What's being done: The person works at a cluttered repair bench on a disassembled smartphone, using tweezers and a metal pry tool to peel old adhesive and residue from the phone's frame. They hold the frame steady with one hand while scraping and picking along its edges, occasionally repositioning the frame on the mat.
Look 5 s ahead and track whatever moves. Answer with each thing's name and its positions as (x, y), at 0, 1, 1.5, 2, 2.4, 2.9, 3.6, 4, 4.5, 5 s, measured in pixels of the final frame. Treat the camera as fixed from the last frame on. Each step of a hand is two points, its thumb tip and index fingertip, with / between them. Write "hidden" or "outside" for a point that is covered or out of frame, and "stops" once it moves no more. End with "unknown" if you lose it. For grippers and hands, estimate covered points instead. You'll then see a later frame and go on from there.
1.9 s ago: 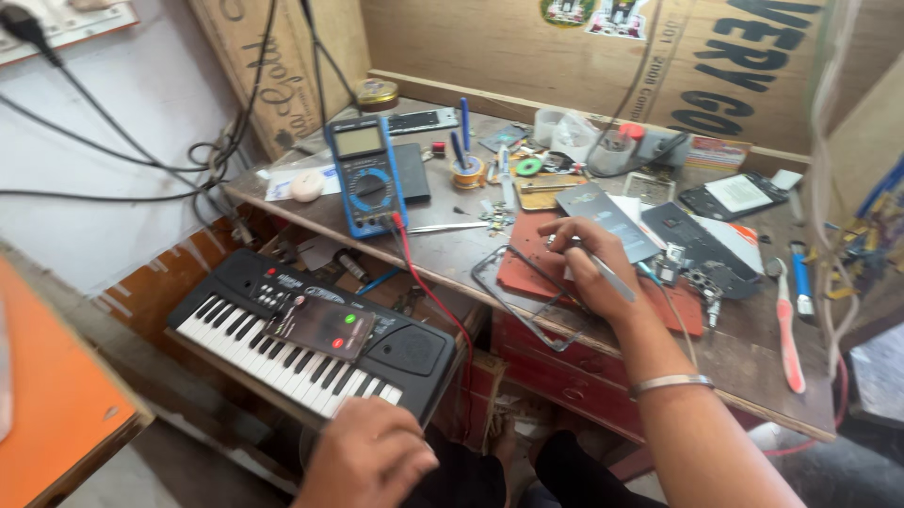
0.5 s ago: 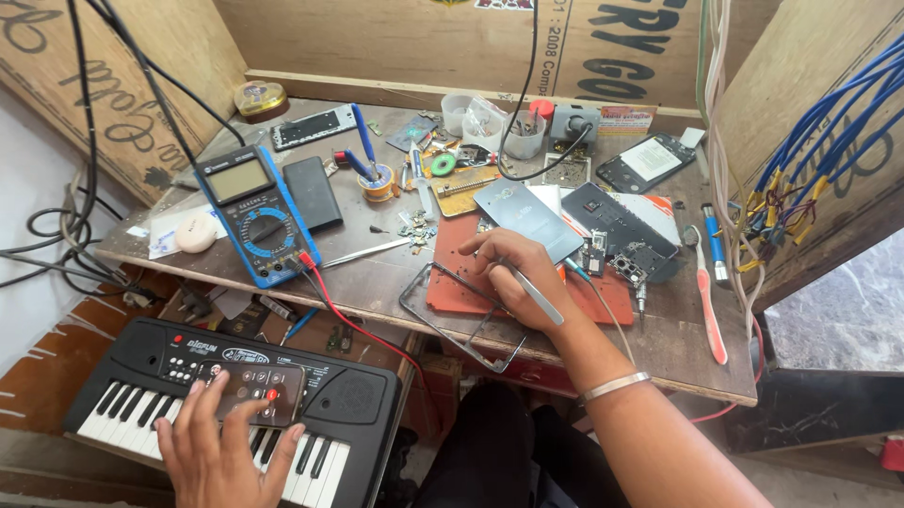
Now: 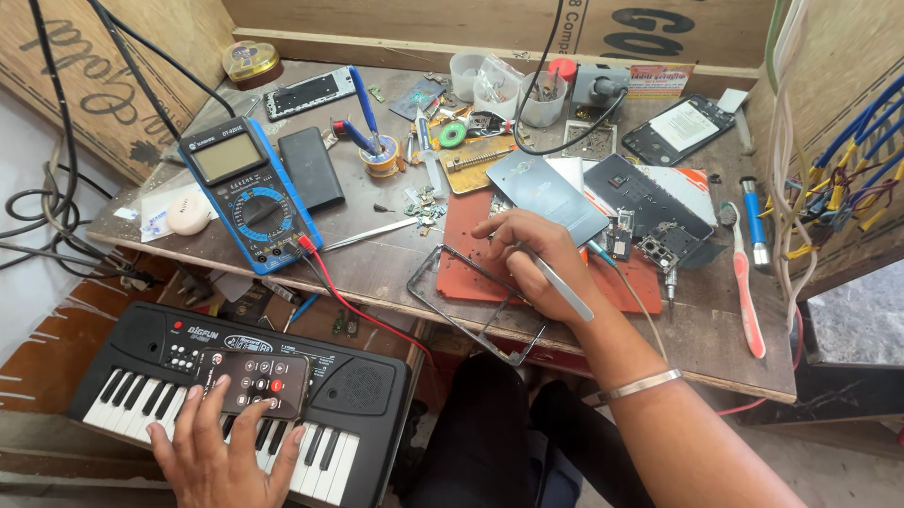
long steel tweezers: (559, 285) (585, 290) (597, 302) (543, 295) (541, 291) (543, 296) (498, 244) (495, 236) (525, 249) (514, 270)
left hand: (300, 433)/(260, 407) (435, 243)/(429, 223) (432, 235)/(428, 217) (434, 239)/(423, 208) (436, 240)/(424, 206) (435, 241)/(425, 209) (432, 244)/(421, 222) stops
right hand: (521, 259)/(502, 253) (529, 220)/(514, 217) (537, 245)/(530, 265) (490, 274)/(499, 270) (492, 270)/(499, 266) (490, 275)/(497, 271) (452, 241)/(463, 238) (450, 241)/(461, 239) (466, 244)/(477, 240) (467, 260)/(472, 255)

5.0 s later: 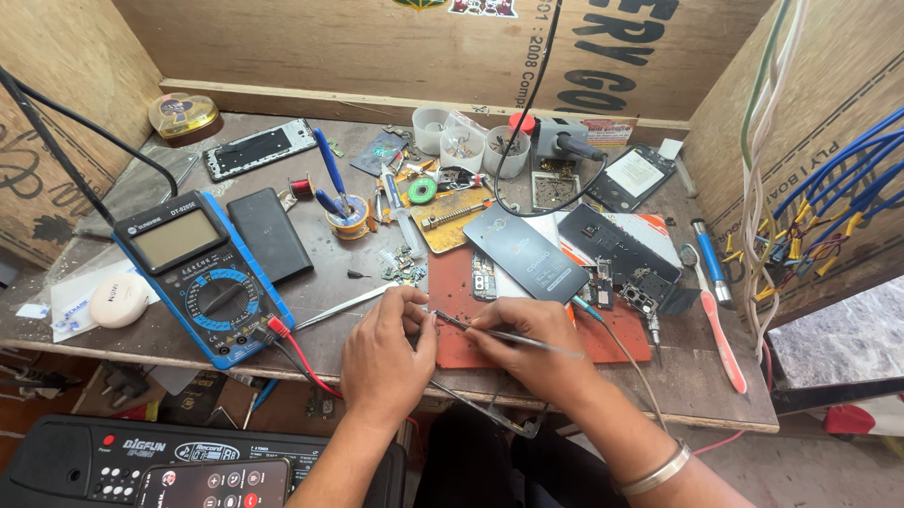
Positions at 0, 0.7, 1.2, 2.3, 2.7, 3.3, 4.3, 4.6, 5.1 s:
long steel tweezers: (523, 340) (518, 342) (514, 334) (615, 376) outside (521, 342) (508, 333) (509, 333) (505, 317)
right hand: (472, 334)/(476, 327) (471, 338)/(475, 327) (472, 333)/(478, 323) (537, 369)/(547, 364) (635, 485)/(586, 483) (470, 335)/(477, 327) (465, 333)/(473, 325) (465, 331)/(481, 327) (462, 325)/(469, 315)

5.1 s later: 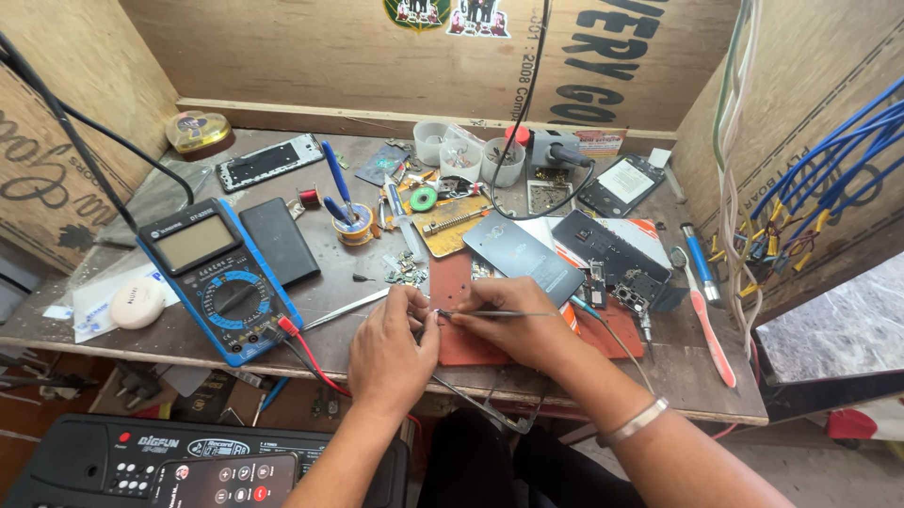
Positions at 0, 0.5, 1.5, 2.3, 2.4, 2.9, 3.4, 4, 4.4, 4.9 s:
long steel tweezers: (500, 313) (513, 317) (530, 330) (516, 325) (514, 325) (503, 315) (618, 363) (609, 507) (583, 389) (515, 325)
right hand: (459, 321)/(466, 312) (467, 325)/(474, 319) (472, 333)/(479, 322) (464, 330)/(472, 317) (465, 328)/(472, 317) (463, 330)/(468, 321) (541, 370)/(560, 368) (638, 499)/(593, 489) (521, 371)/(523, 359) (469, 320)/(474, 316)

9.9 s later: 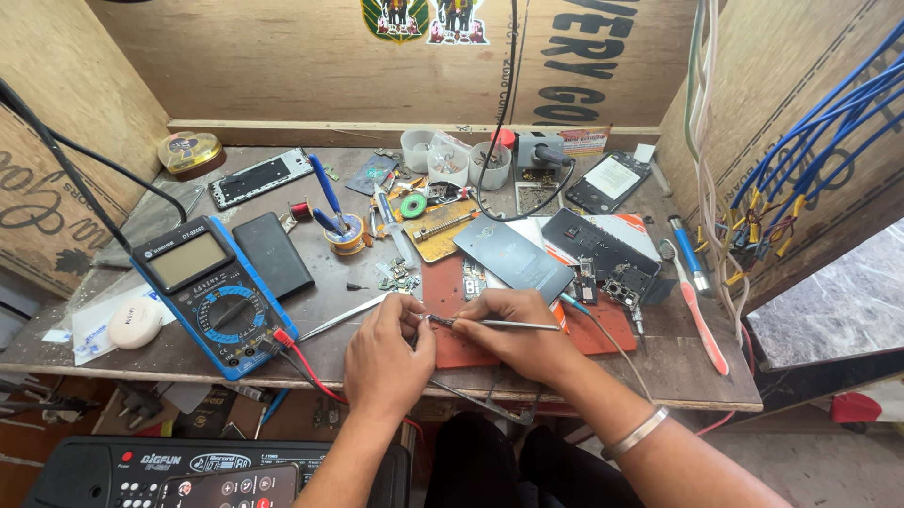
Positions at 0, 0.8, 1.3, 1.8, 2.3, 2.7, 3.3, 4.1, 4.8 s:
black smartphone frame: (466, 367) (471, 375) (470, 377) (476, 372) (475, 372) (473, 374) (481, 355) (466, 314) (463, 302)
long steel tweezers: (506, 325) (518, 308) (474, 323) (465, 342) (509, 341) (656, 491) (609, 434) (585, 364) (588, 312)
left hand: (423, 322)/(416, 312) (426, 323)/(417, 310) (428, 332)/(415, 303) (425, 333)/(407, 294) (428, 330)/(410, 289) (426, 323)/(397, 285) (432, 314)/(394, 262) (395, 300)/(367, 269) (381, 298)/(376, 273)
right hand: (459, 326)/(460, 320) (471, 310)/(471, 302) (439, 319)/(445, 307) (429, 332)/(423, 320) (459, 365)/(483, 342) (611, 481)/(622, 480) (554, 409)/(572, 406) (547, 335)/(555, 336) (539, 305)/(553, 289)

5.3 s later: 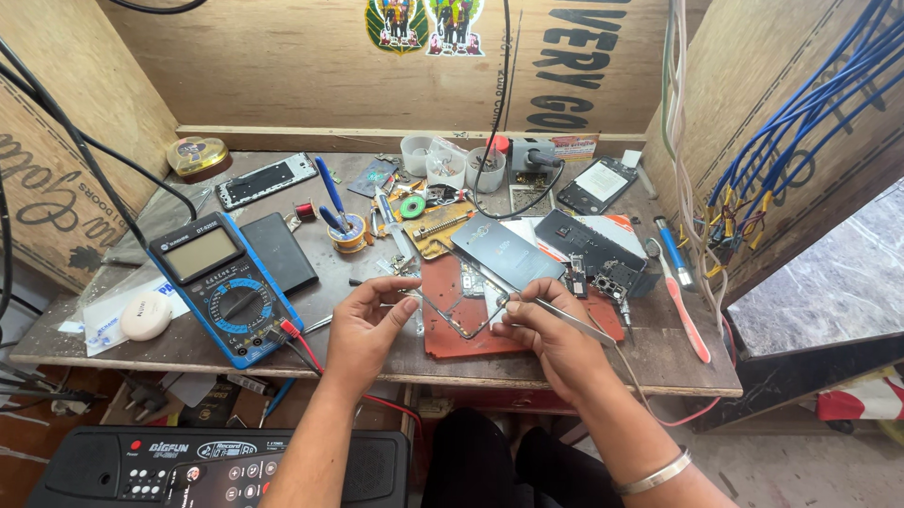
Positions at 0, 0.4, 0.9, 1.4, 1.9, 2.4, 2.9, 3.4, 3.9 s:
black smartphone frame: (460, 303) (460, 304) (442, 283) (436, 294) stops
long steel tweezers: (562, 315) (548, 326) (544, 353) (545, 323) (551, 377) (504, 369) stops
left hand: (415, 304)/(416, 284) (429, 315)/(425, 296) (414, 297)/(406, 310) (423, 310)/(422, 301) stops
right hand: (514, 306)/(524, 300) (493, 308)/(513, 305) (503, 310)/(519, 314) (499, 296)/(513, 296) (523, 337)/(524, 316) (474, 349)/(478, 334) (474, 346)/(477, 332) (473, 347)/(477, 334) (468, 347)/(467, 332)

